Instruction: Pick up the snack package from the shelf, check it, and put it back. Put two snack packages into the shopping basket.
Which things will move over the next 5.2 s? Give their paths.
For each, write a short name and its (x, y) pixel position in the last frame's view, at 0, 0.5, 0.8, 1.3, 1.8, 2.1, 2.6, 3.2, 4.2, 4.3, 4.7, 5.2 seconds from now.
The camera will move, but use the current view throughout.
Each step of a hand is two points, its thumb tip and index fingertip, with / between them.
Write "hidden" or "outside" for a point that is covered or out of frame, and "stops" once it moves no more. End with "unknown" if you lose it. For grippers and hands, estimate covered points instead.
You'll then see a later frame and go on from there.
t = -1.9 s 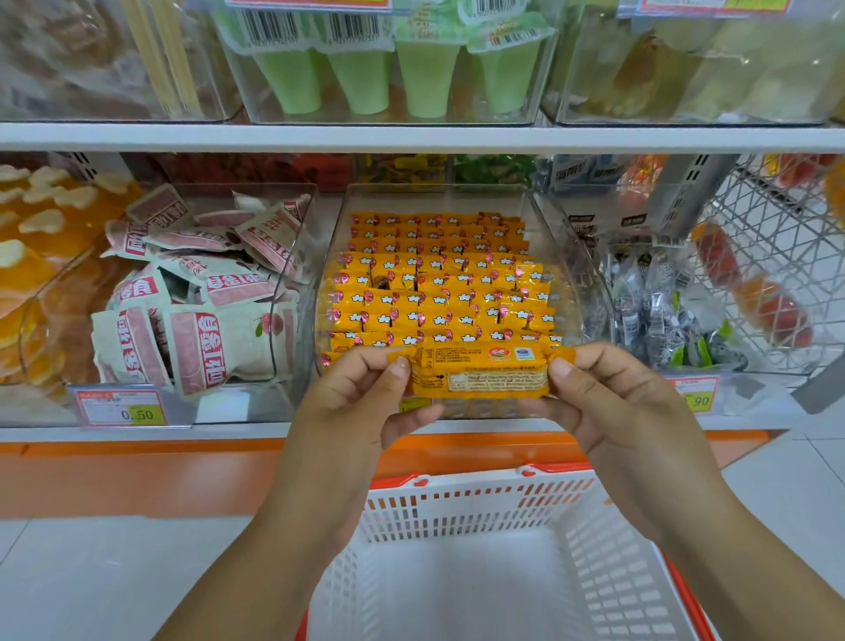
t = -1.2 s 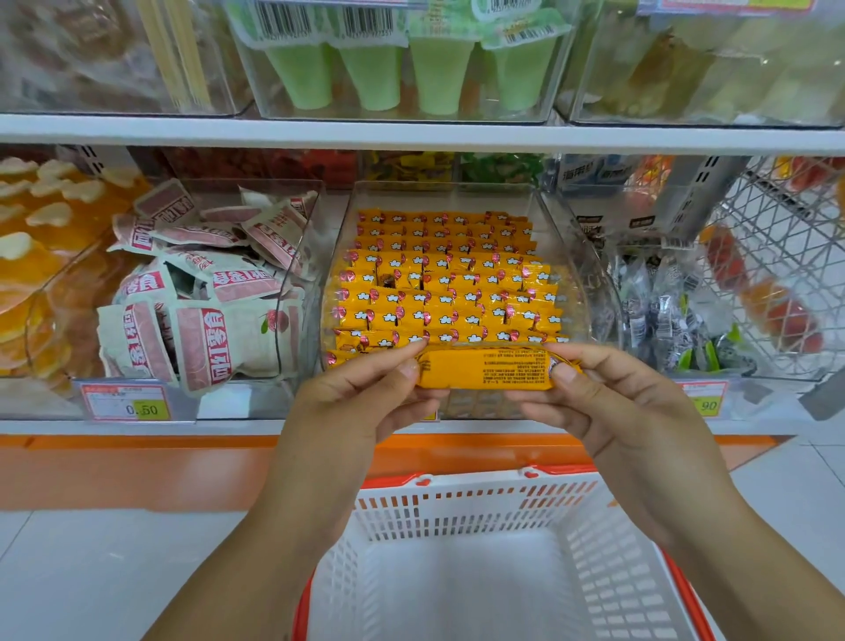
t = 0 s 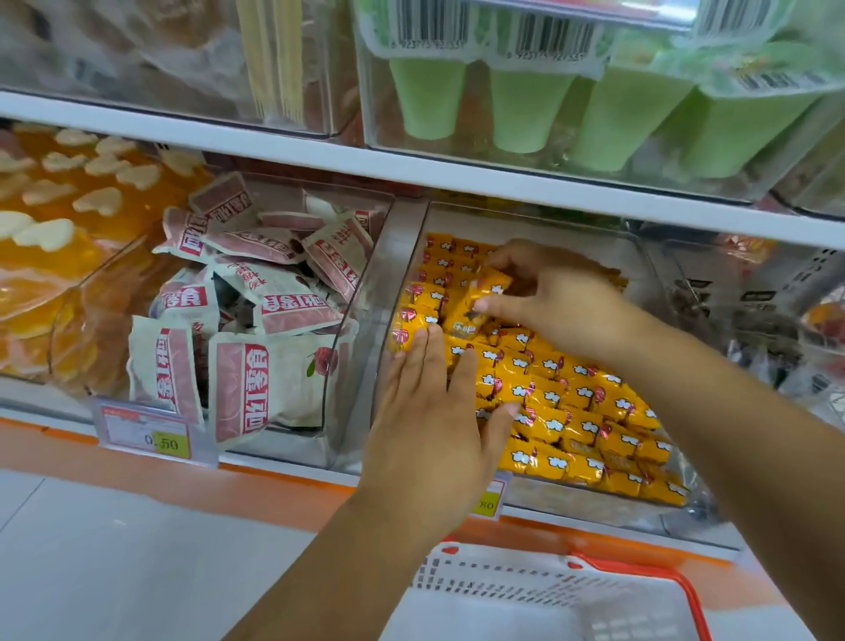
orange snack bar package: (475, 305) (470, 317) (493, 309) (625, 447) outside outside outside outside outside stops
orange snack bar package: hidden hidden hidden hidden hidden hidden hidden hidden hidden hidden (508, 326) (554, 381)
left hand: (514, 402)/(473, 330) (513, 387)/(485, 314) (516, 388)/(488, 318) (565, 453)/(577, 375) outside/(678, 636) outside/(628, 570) outside/(614, 601) outside (494, 480)/(510, 421) (498, 430)/(507, 366) (514, 377)/(499, 321) (535, 416)/(519, 350)
right hand: (471, 296)/(479, 261) (480, 321)/(475, 310) (508, 290)/(500, 290) (724, 426)/(685, 420) outside outside outside/(627, 568) outside (644, 489)/(633, 484) (620, 405)/(600, 390) (501, 327)/(503, 317) (642, 369)/(629, 367)

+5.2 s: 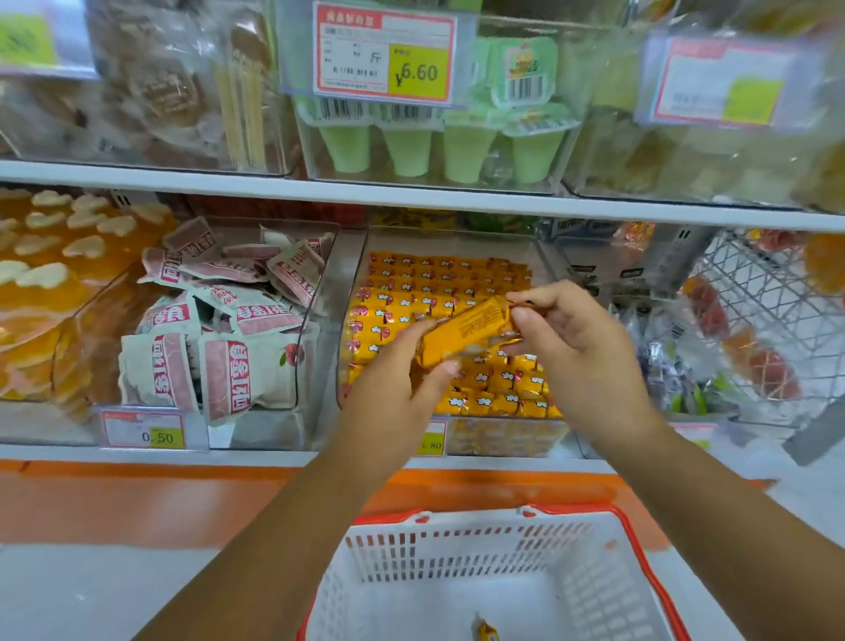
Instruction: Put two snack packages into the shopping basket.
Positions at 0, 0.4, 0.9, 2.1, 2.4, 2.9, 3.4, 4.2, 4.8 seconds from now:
orange snack bar package: (465, 332) (522, 425) (534, 395) (524, 398) (518, 401) (528, 401) (518, 401) (524, 390) (522, 376)
left hand: (457, 361)/(442, 318) (506, 443)/(503, 391) (448, 399)/(475, 375) (461, 403)/(459, 372) (441, 394)/(453, 371) (453, 399)/(461, 407) (445, 388)/(462, 376) (462, 418)/(469, 367) (460, 357)/(457, 376)
right hand: (517, 310)/(505, 308) (591, 431)/(586, 412) (607, 408)/(571, 388) (586, 432)/(580, 400) (596, 426)/(571, 417) (609, 415)/(602, 421) (598, 418)/(594, 402) (604, 439)/(571, 373) (569, 386)/(563, 377)

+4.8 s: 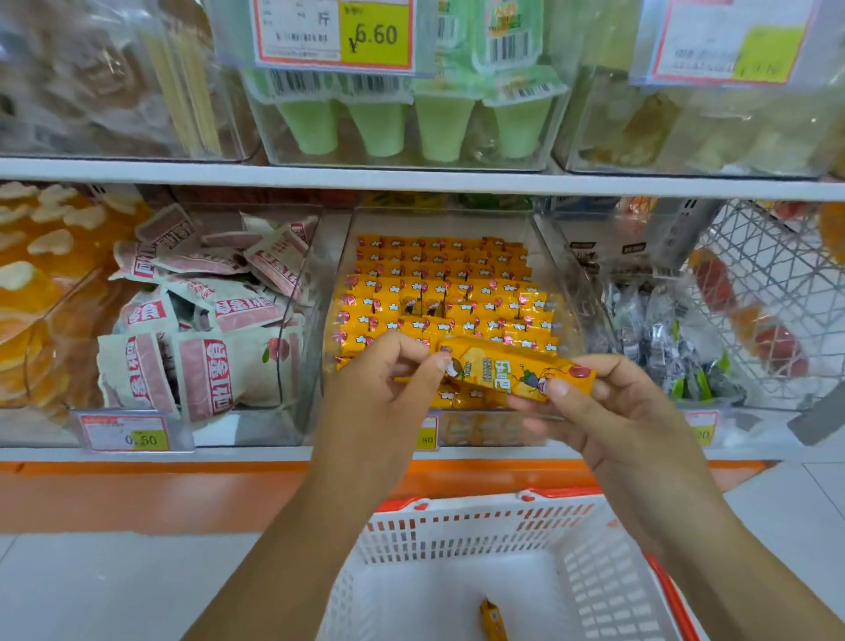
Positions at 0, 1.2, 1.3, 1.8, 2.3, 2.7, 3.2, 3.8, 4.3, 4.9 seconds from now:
orange snack bar package: (512, 370) (428, 286) (428, 286) hidden hidden hidden hidden hidden hidden hidden
orange snack bar package: hidden (458, 304) (456, 303) (494, 336) (515, 433) (504, 405) (515, 409) (514, 397) (503, 398) (502, 401)
left hand: (446, 352)/(443, 371) (434, 330)/(429, 289) (437, 330)/(429, 290) (462, 353)/(463, 305) (478, 439)/(479, 395) (431, 409)/(454, 366) (444, 403)/(464, 394) (453, 411)/(451, 372) (420, 402)/(439, 366) (424, 385)/(428, 388)
right hand: (560, 384)/(556, 370) (455, 308)/(453, 298) (451, 301)/(450, 298) (558, 336)/(541, 327) (598, 463)/(586, 421) (591, 420)/(553, 389) (599, 424)/(599, 426) (593, 438)/(577, 394) (592, 423)/(562, 396) (589, 421)/(579, 423)

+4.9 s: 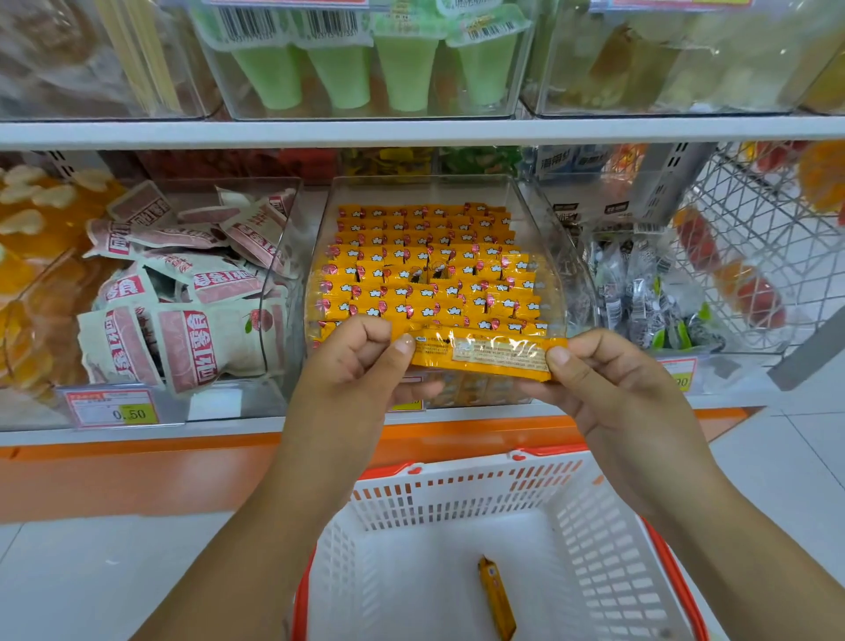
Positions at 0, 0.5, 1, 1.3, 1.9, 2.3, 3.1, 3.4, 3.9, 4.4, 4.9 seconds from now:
orange snack bar package: (481, 352) (484, 355) (475, 354) (472, 347) (480, 351) (457, 253) (392, 239) (390, 257) (386, 235) (386, 235) hidden
orange snack bar package: hidden hidden hidden hidden hidden hidden hidden hidden (444, 261) (423, 265) (444, 264)
left hand: (404, 342)/(408, 344) (411, 341)/(417, 328) (406, 352)/(420, 323) (405, 367)/(422, 320) (412, 349)/(404, 366) (424, 302)/(417, 264) (412, 306)/(399, 268) (412, 307)/(402, 271) (423, 300)/(424, 264) (423, 303)/(424, 269) (453, 295)/(450, 265)
right hand: (563, 362)/(555, 366) (550, 374)/(533, 334) (562, 364)/(528, 336) (555, 378)/(534, 325) (561, 350)/(568, 363) (523, 281)/(527, 257) (424, 257)/(421, 236) (418, 273)/(404, 263) (439, 268)/(435, 261) (414, 257)/(409, 262) (453, 245)/(450, 249)

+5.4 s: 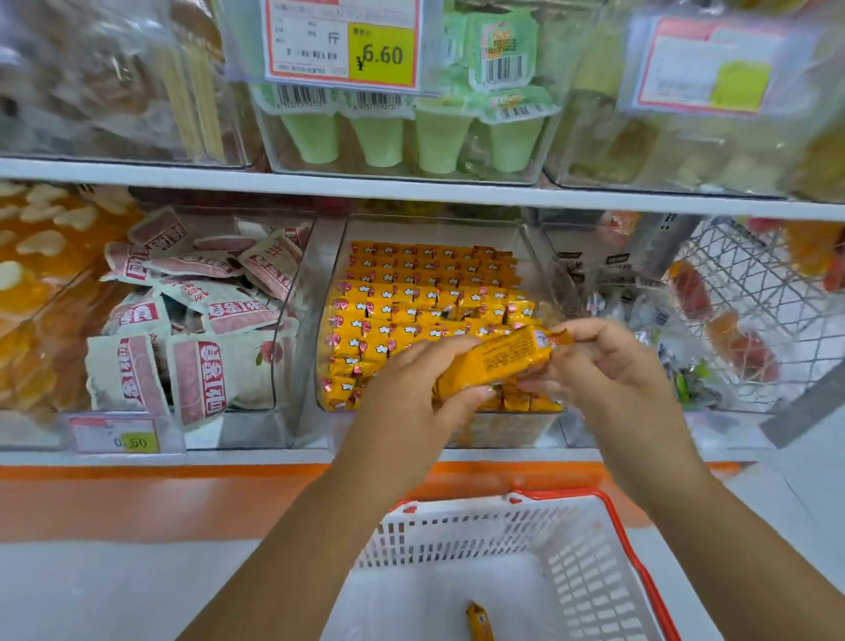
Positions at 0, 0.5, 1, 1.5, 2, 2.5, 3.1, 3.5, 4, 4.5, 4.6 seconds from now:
orange snack bar package: (498, 359) (489, 450) (488, 410) (494, 396) (490, 403) (485, 394) (480, 402) (487, 399) stops
left hand: (486, 384)/(480, 333) (429, 459)/(447, 408) (419, 404)/(447, 390) (422, 389)/(428, 356) (432, 420)/(431, 378) (409, 401)/(426, 365) (403, 384)/(406, 395) (430, 399)/(433, 366) (411, 401)/(427, 376) (430, 401)/(442, 398) (430, 392)/(438, 392)
right hand: (550, 351)/(541, 343) (569, 462)/(543, 428) (552, 418)/(534, 406) (565, 394)/(586, 390) (546, 427)/(536, 391) (559, 414)/(527, 379) (558, 421)/(556, 420) (553, 413)/(535, 387) (558, 419)/(534, 390) (555, 406)/(561, 414) (545, 399)/(545, 397)

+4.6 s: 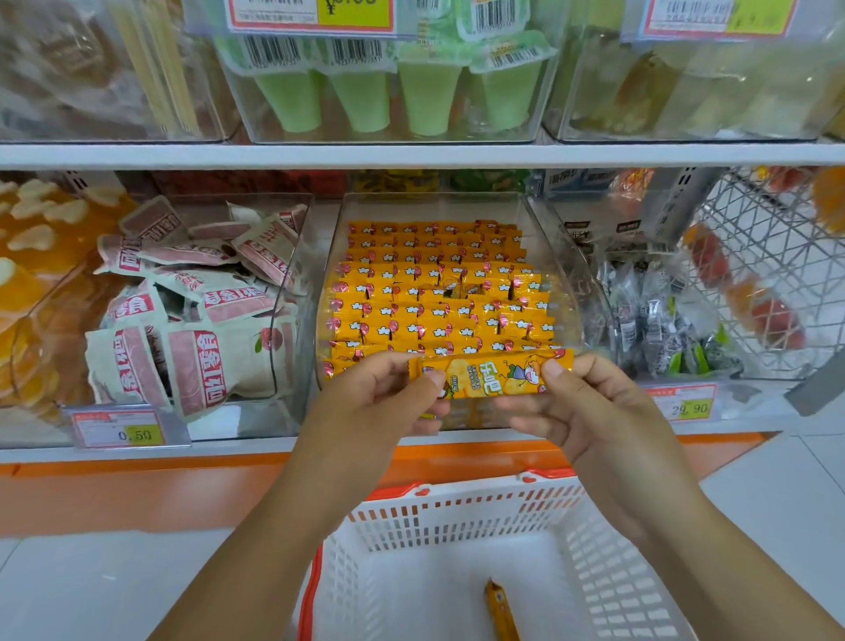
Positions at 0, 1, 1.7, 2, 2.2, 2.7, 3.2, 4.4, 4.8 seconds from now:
orange snack bar package: (492, 375) (454, 282) hidden hidden hidden hidden hidden hidden hidden
orange snack bar package: hidden hidden (492, 271) (511, 341) (513, 387) (518, 443) (524, 405) (519, 391) (517, 402)
left hand: (433, 371)/(442, 371) (433, 328)/(434, 301) (481, 306)/(454, 244) (488, 361)/(497, 321) (503, 407)/(501, 365) (438, 438)/(463, 404) (444, 399)/(472, 404) (433, 415)/(446, 361) (436, 394)/(452, 413)
right hand: (553, 371)/(554, 370) (457, 275)/(444, 270) (523, 272)/(520, 270) (587, 337)/(574, 335) (582, 382)/(578, 373) (609, 459)/(586, 432) (617, 413)/(607, 416) (610, 423)/(570, 386) (609, 404)/(592, 413)

